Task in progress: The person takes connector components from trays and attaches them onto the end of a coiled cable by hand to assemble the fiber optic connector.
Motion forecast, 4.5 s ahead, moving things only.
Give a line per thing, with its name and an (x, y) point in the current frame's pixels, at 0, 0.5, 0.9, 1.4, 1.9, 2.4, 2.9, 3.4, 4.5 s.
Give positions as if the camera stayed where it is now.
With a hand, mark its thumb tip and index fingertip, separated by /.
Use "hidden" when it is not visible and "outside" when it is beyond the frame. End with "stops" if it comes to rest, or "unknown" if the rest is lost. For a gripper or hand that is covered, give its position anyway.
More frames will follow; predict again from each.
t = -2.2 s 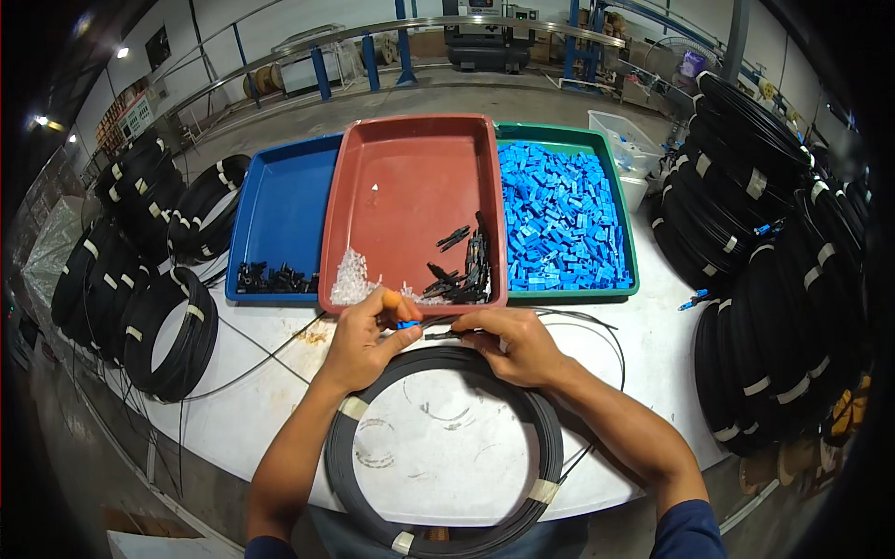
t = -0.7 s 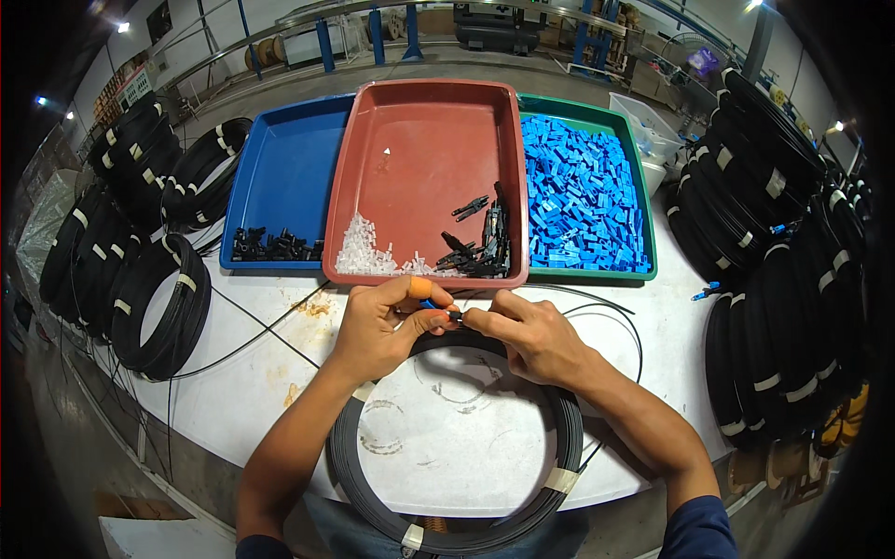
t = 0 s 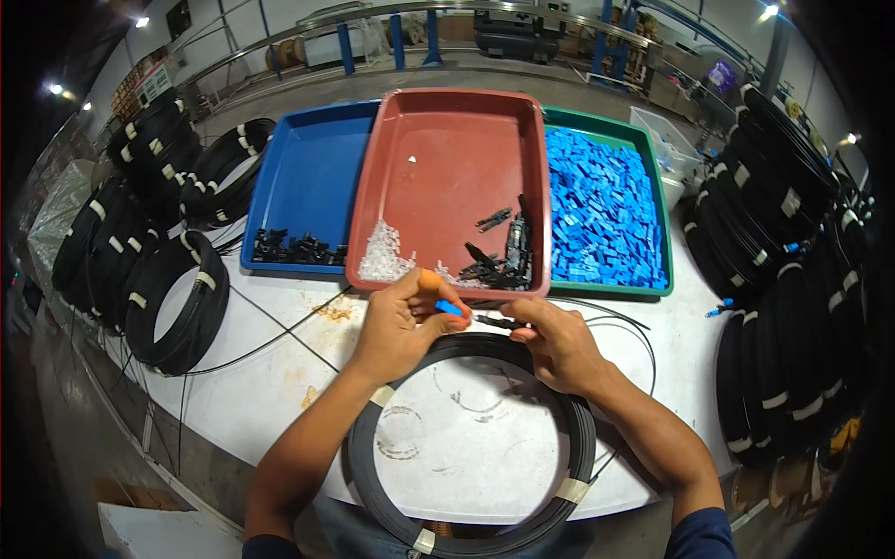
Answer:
blue connector housing: (449, 307) (469, 304) (471, 320) (474, 329) (485, 331) (472, 342) (472, 349) (473, 353) hidden
left hand: (467, 318)/(450, 294) (475, 321)/(463, 296) (475, 328)/(467, 309) (476, 337)/(469, 318) (480, 343)/(485, 323) (474, 350)/(478, 294) (477, 359)/(481, 309) (478, 360)/(480, 319) (483, 354)/(484, 345)
right hand: (521, 340)/(503, 310) (535, 339)/(517, 322) (543, 332)/(524, 315) (541, 335)/(522, 317) (520, 332)/(522, 322) (511, 345)/(517, 336) (515, 352)/(520, 350) (519, 360)/(520, 354) (521, 353)/(510, 345)

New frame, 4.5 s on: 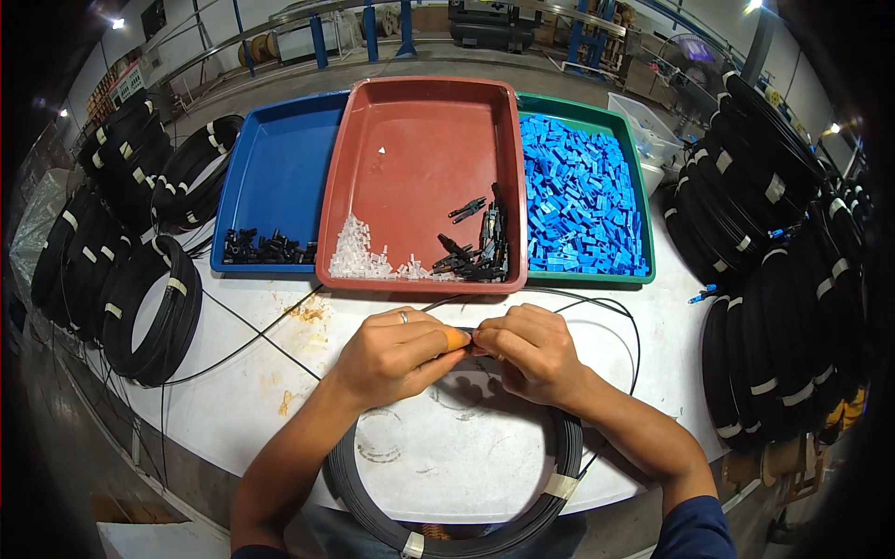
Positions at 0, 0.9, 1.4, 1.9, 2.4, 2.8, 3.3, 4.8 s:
left hand: (457, 351)/(457, 342) (455, 366)/(455, 359) (456, 360)/(453, 356) (458, 365)/(456, 363) (460, 363)/(457, 357) stops
right hand: (497, 348)/(485, 340) (488, 356)/(473, 341) (490, 356)/(475, 339) (486, 360)/(475, 345) (481, 358)/(472, 342) stops

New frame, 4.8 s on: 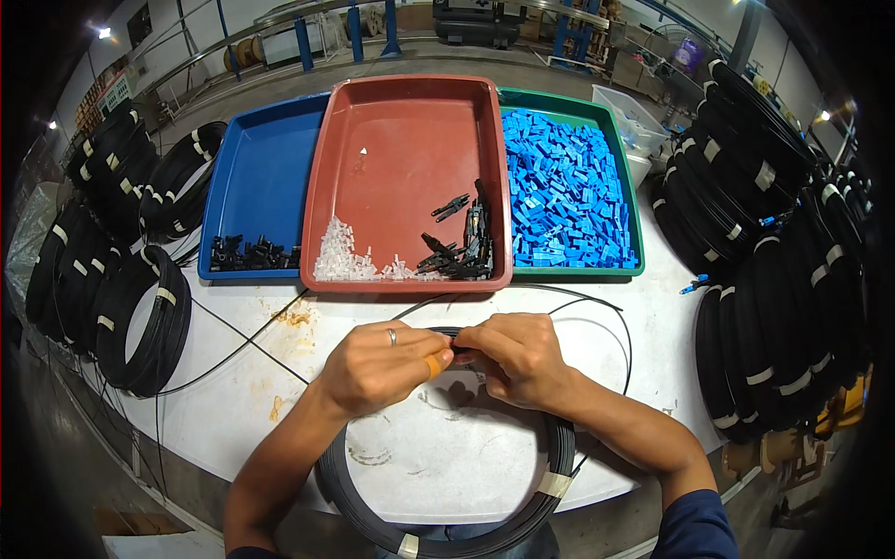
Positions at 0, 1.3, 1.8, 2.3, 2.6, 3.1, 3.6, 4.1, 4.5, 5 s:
blue connector housing: hidden hidden hidden hidden hidden hidden (430, 347) (450, 346) (445, 345) (439, 344)
left hand: (445, 360)/(442, 355) (445, 358)/(443, 354) (447, 360)/(442, 358) (446, 357)/(442, 357) (442, 357)/(438, 355) (443, 357)/(436, 352) (449, 356)/(443, 324) (442, 358)/(437, 354) (443, 353)/(425, 355) (442, 353)/(427, 357)

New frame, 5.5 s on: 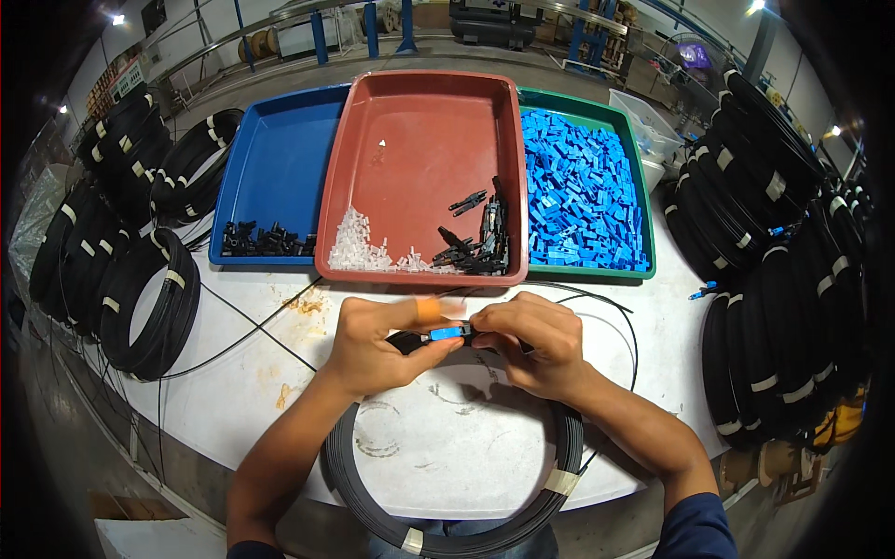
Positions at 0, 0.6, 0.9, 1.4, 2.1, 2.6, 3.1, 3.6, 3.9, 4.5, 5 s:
coil of black cable with tape bands: (452, 439) (452, 439) (453, 438) (452, 438) (454, 439) (453, 439) (454, 441) (457, 433) (452, 430) outside (457, 535)
blue connector housing: (445, 334) (451, 342) (446, 339) (451, 349) (459, 348) (457, 347) (445, 336) (464, 339) (493, 307) (565, 411) (635, 521)
left hand: (453, 347)/(452, 318) (456, 351)/(454, 291) (450, 347)/(439, 272) (452, 354)/(471, 309) (454, 352)/(475, 312) (451, 352)/(470, 318) (446, 353)/(445, 274) (353, 521)/(313, 476) (393, 556)/(337, 506) outside outside
right hand: (491, 332)/(480, 326) (481, 335)/(482, 326) (484, 333)/(481, 326) (488, 341)/(475, 327) (486, 344)/(473, 325) (478, 340)/(472, 326) (480, 335)/(471, 312) (479, 346)/(473, 309) (479, 339)/(471, 302) (474, 391)/(473, 352) (605, 437)/(567, 397)

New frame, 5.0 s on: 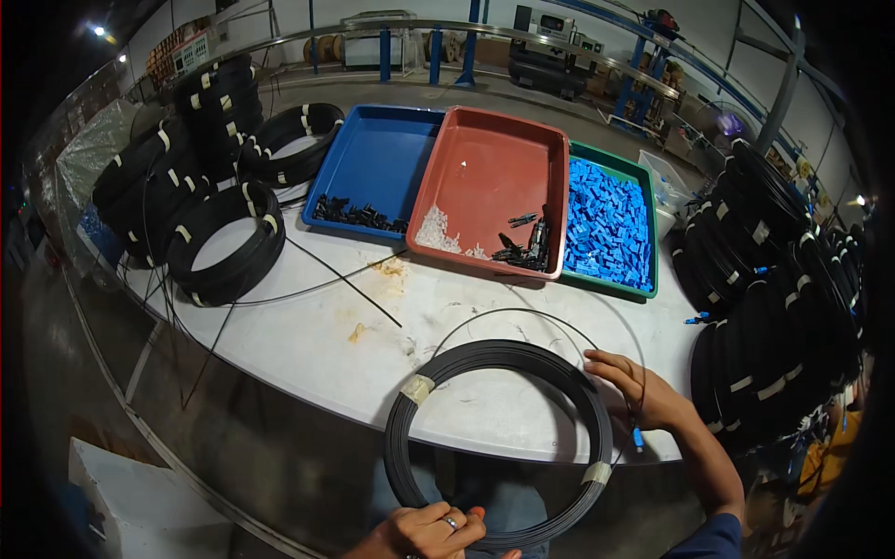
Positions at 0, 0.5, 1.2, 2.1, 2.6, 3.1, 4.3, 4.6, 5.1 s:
coil of black cable with tape bands: (498, 444) (504, 423) (497, 389) (494, 361) (497, 363) (510, 401) (516, 394) stops
blue connector housing: (638, 439) (598, 483) hidden hidden hidden hidden (612, 454) stops
small black connector boot: hidden hidden hidden hidden (344, 214) (369, 191) (511, 288) (511, 295) (516, 299)
left hand: (472, 511)/(526, 554) (490, 483)/(550, 507) (462, 466)/(489, 450) (345, 213)/(349, 205) (340, 215)/(344, 207) (366, 193)/(368, 186) (503, 299)/(495, 254) (502, 305)/(490, 259) (505, 309)/(498, 267)
right hand: (609, 416)/(584, 367) (653, 408)/(633, 358) (498, 227)/(499, 225) (444, 322)/(433, 309) (446, 321)/(433, 311) (464, 306)/(451, 296) (549, 298)/(553, 299) stops

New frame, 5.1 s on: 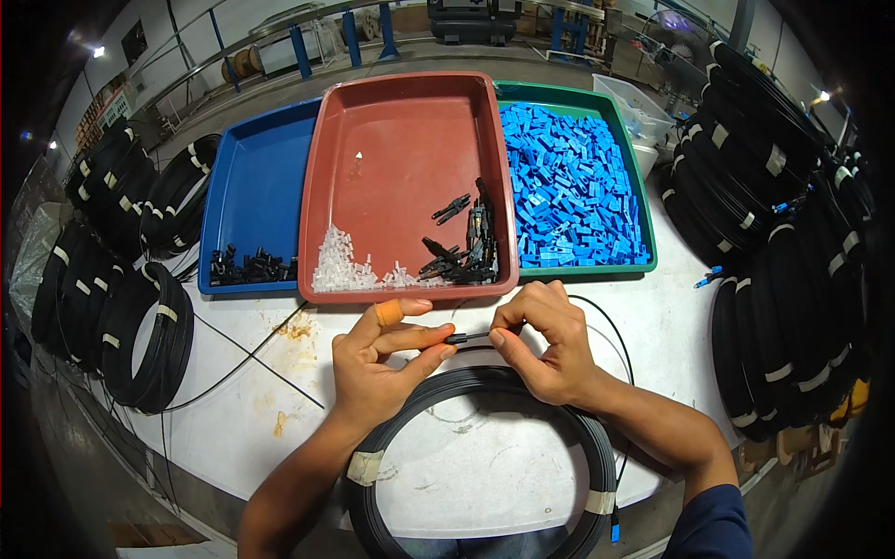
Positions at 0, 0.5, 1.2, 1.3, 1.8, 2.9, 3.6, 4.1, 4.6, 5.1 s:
long black connector body: hidden hidden hidden hidden (476, 244) hidden (437, 337) (437, 346) (442, 344) (457, 348)
left hand: (445, 354)/(419, 302) (445, 351)/(425, 318) (438, 284)/(441, 274) (445, 281)/(449, 270) (471, 258)/(474, 246) (445, 345)/(458, 317) (443, 346)/(423, 302) (446, 358)/(432, 313) (451, 354)/(444, 334) (452, 358)/(452, 342)
right hand: (497, 336)/(502, 333) (482, 342)/(485, 328) (475, 369)/(465, 356) (477, 370)/(467, 356) (483, 369)/(472, 354) (487, 348)/(467, 335) (492, 338)/(479, 327) (480, 353)/(474, 339) stops

